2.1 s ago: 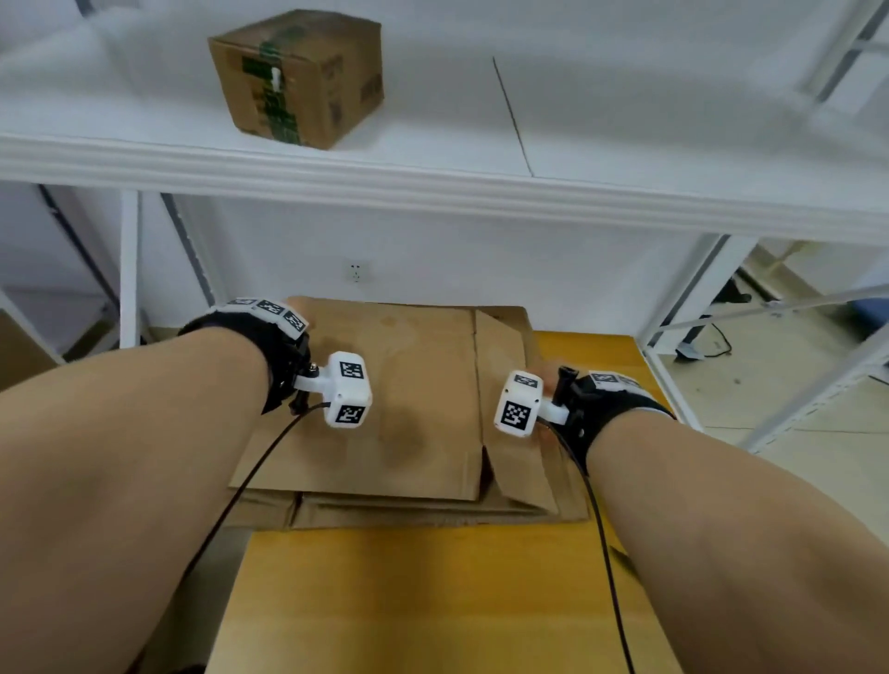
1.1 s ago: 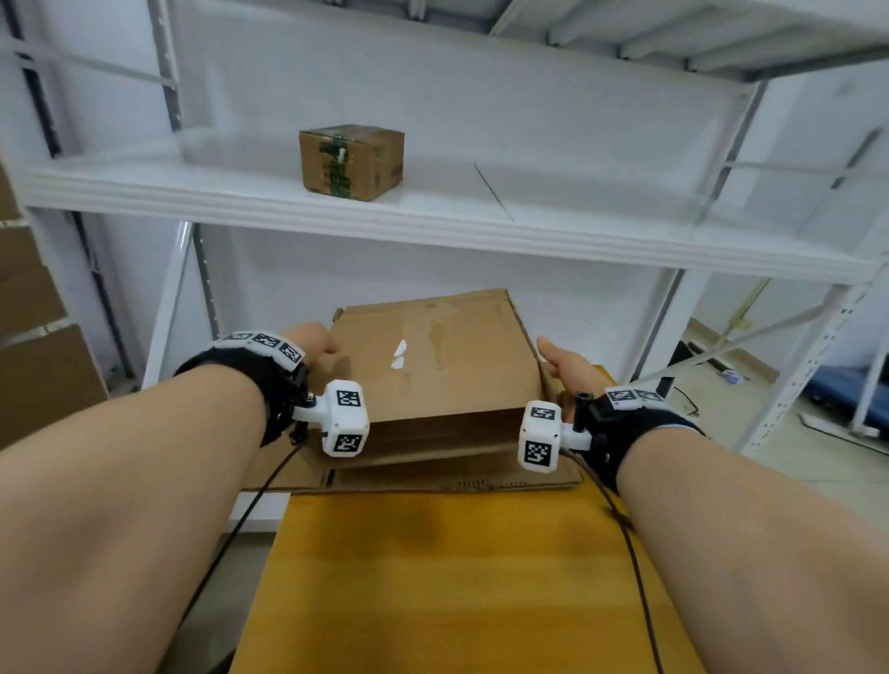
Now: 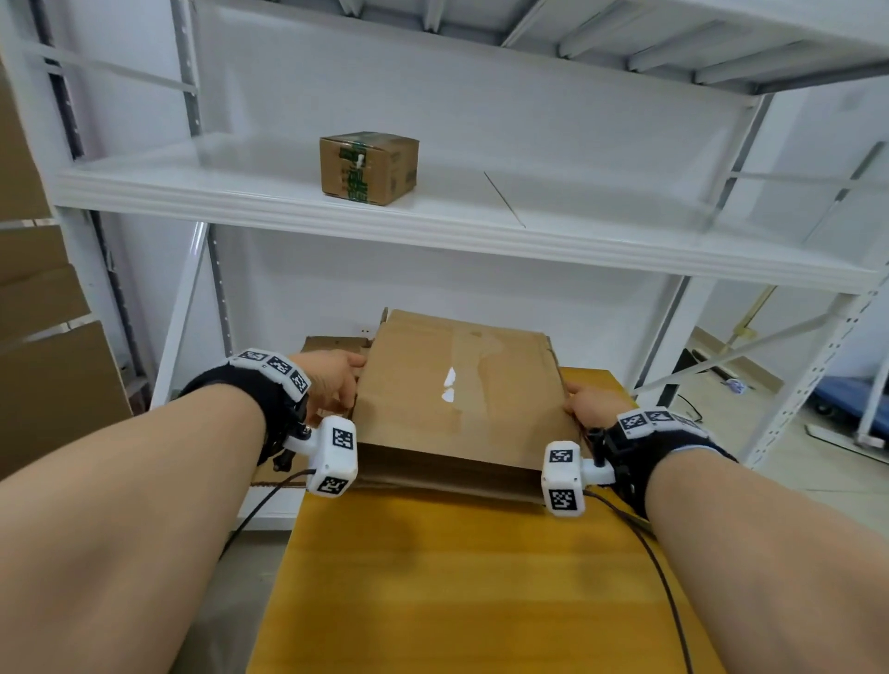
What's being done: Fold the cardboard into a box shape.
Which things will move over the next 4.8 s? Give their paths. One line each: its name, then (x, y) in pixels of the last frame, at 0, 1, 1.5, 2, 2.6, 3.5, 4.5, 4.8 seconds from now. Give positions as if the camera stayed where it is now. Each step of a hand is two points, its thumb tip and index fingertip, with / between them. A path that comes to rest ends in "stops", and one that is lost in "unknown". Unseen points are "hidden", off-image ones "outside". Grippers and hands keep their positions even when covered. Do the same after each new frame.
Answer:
brown cardboard box with torn white label: (458, 396) (464, 396) (451, 391) (438, 393) (438, 394) (408, 351) (443, 389) (434, 391)
left hand: (339, 419)/(380, 374) (353, 413)/(387, 362) (336, 406)/(367, 358) (328, 401)/(358, 371) (348, 397)/(367, 389) (325, 325)/(334, 282) (357, 413)/(346, 389) (359, 433)/(316, 411)
right hand: (571, 404)/(563, 396) (491, 408)/(513, 359) (451, 449)/(453, 347) (461, 461)/(425, 378) (483, 416)/(437, 386) (463, 331)/(419, 309) (455, 387)/(450, 365) (440, 379)/(436, 358)

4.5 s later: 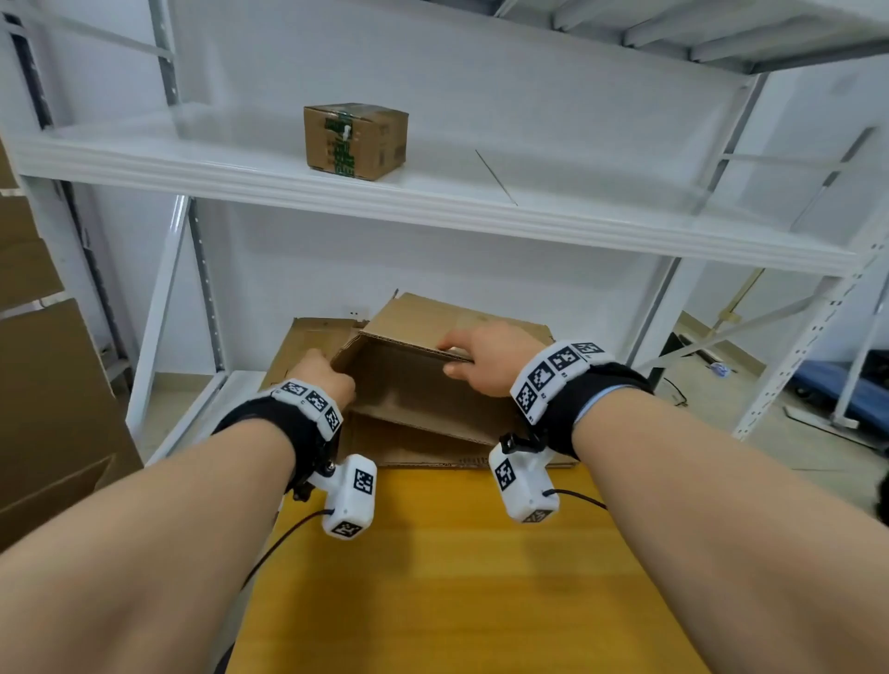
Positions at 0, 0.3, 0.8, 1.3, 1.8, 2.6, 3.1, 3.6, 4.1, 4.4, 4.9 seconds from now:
brown cardboard box with torn white label: (433, 368) (424, 370) (426, 374) (430, 376) (422, 374) (436, 375) (454, 352) (450, 360) (438, 369) (436, 371) (418, 366)
left hand: (346, 392)/(334, 368) (348, 412)/(304, 391) (337, 418)/(320, 385) (351, 425)/(334, 392) (355, 380)/(367, 333) (384, 381)/(388, 378) (390, 321)/(411, 315) (412, 333)/(423, 319) (403, 345)/(421, 330) (398, 349)/(419, 335) (348, 374)/(376, 313)
right hand: (445, 365)/(440, 343) (430, 357)/(426, 336) (433, 372)/(425, 347) (427, 381)/(417, 354) (427, 383)/(410, 355) (504, 309)/(506, 332) (549, 370)/(555, 376) (542, 397)/(555, 371) (521, 391)/(554, 360) (511, 387)/(513, 348) (519, 379)/(514, 370)

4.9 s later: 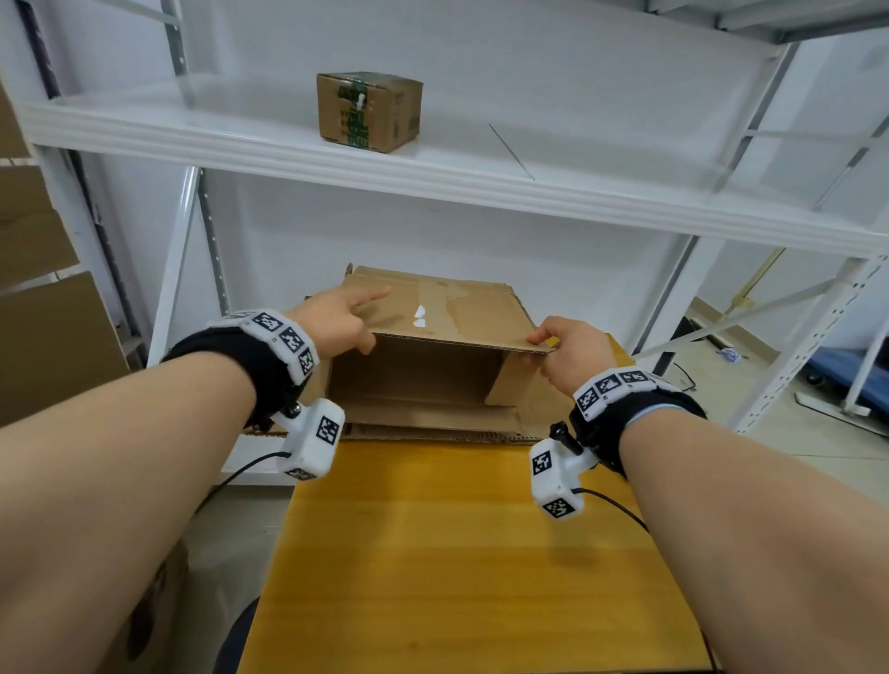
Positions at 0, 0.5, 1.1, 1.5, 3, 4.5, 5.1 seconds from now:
left hand: (363, 348)/(391, 288) (329, 368)/(359, 313) (320, 370)/(356, 326) (320, 364)/(359, 330) (406, 397)/(413, 340) (424, 392)/(399, 352) (440, 352)/(408, 348)
right hand: (534, 356)/(529, 347) (535, 368)/(524, 354) (480, 374)/(507, 351) (497, 391)/(509, 324) (464, 406)/(450, 326) (519, 362)/(559, 339) (485, 343)/(558, 350)

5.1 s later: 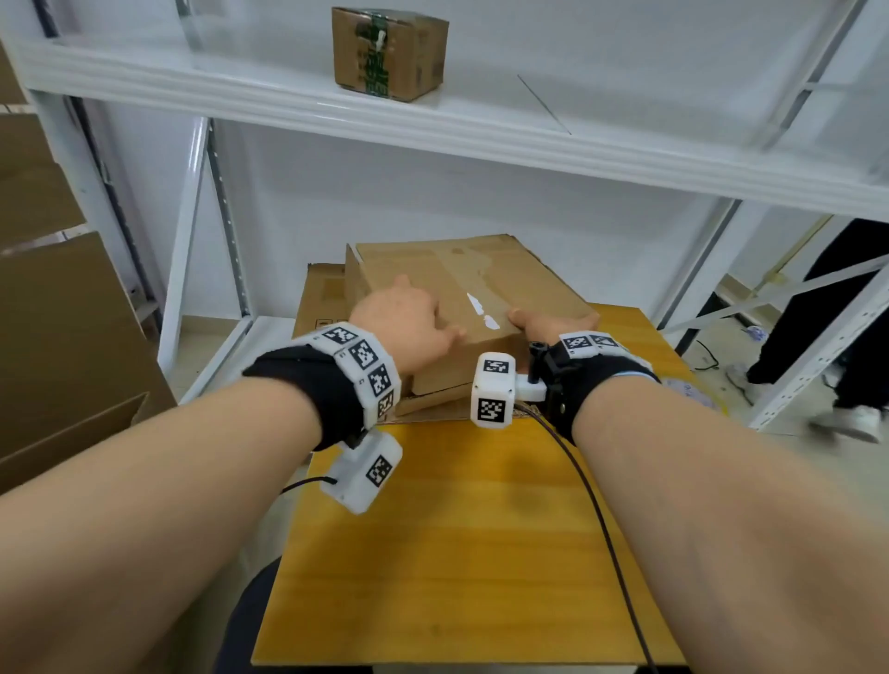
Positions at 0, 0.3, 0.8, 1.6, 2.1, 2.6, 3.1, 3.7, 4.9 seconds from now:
brown cardboard box with torn white label: (461, 308) (460, 310) (463, 310) (469, 331) (461, 324) (454, 341) (463, 347) (470, 357) (481, 358)
left hand: (465, 324)/(430, 319) (406, 278)/(381, 256) (403, 274)/(340, 228) (381, 304)/(374, 308) (376, 303)/(378, 303) (344, 367)/(365, 360) (366, 352)/(390, 331) (382, 302)/(381, 249) (415, 297)/(414, 290)
right hand: (512, 315)/(589, 324) (517, 316)/(596, 314) (520, 320)/(589, 307) (522, 303)/(552, 335) (511, 326)/(541, 353) (521, 324)/(554, 350) (511, 327)/(546, 350) (516, 338)/(526, 318) (516, 333)/(520, 303)

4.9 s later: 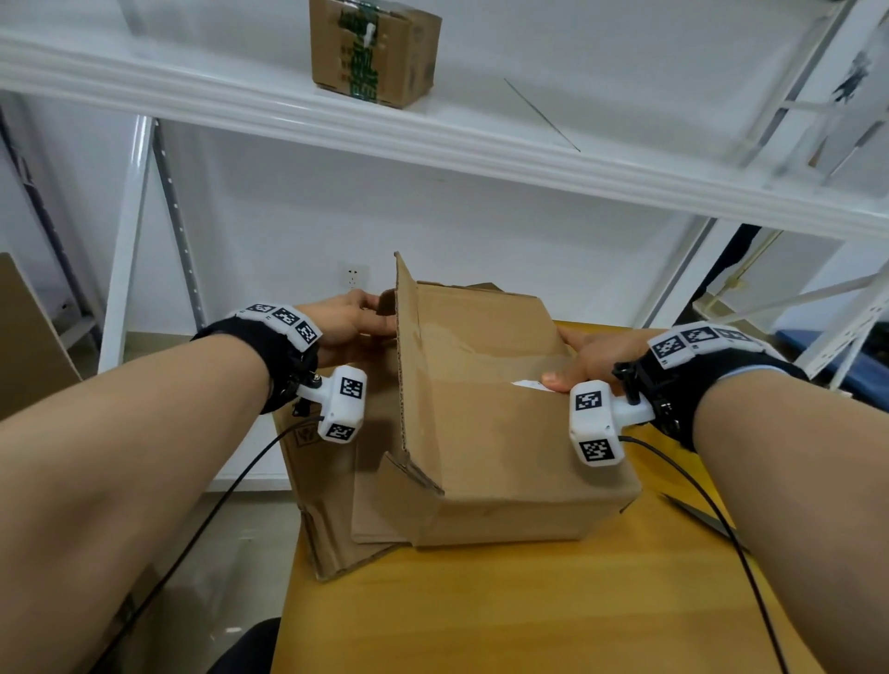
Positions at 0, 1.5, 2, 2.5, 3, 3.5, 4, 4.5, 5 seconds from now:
left hand: (417, 343)/(411, 328) (398, 336)/(412, 356) (389, 443)/(425, 425) (413, 485)/(438, 437) (392, 413)/(401, 406) (382, 368)/(414, 353) (384, 318)/(401, 348) (403, 398)/(383, 391) (404, 349)/(398, 379)
right hand: (543, 391)/(526, 337) (533, 395)/(519, 358) (524, 386)/(532, 370) (539, 394)/(534, 377) (534, 392)/(531, 365) (546, 385)/(534, 372) (538, 397)/(528, 370) (540, 398)/(530, 362) (542, 406)/(536, 372)

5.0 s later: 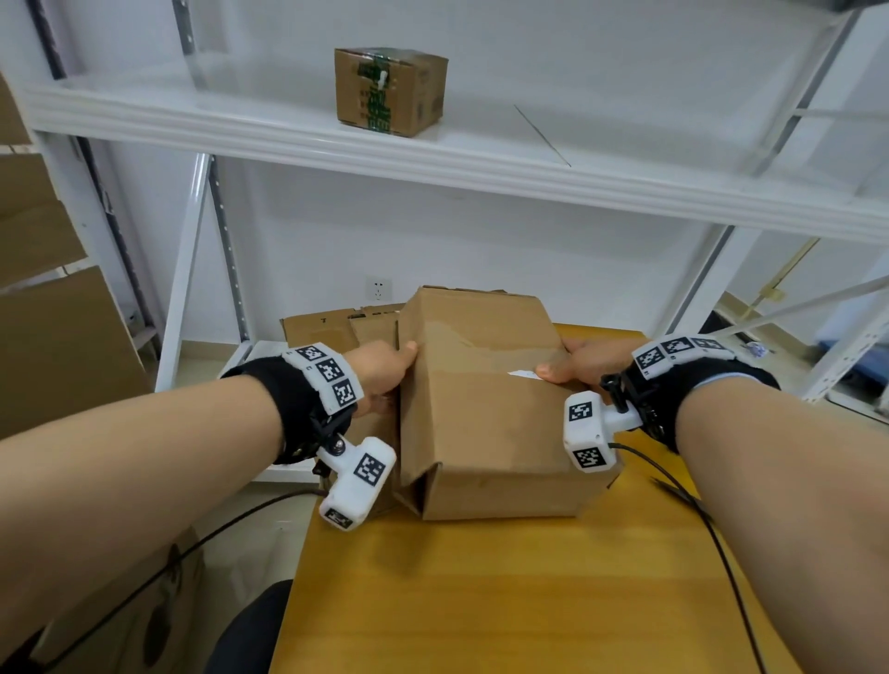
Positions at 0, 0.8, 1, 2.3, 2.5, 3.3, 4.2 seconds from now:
brown cardboard box with torn white label: (493, 400) (520, 342) (478, 369) (497, 405) (508, 376) (511, 391) (486, 385)
left hand: (411, 340)/(407, 369) (445, 402)/(465, 382) (423, 444)/(438, 435) (505, 366)/(536, 304) (522, 329)/(552, 273) (522, 369)/(556, 312) (494, 328)/(438, 270)
right hand: (523, 383)/(530, 362) (561, 320)/(549, 231) (513, 354)/(526, 305) (604, 324)/(610, 346) (613, 287)/(611, 301) (578, 313)/(577, 321) (536, 306)/(529, 282)

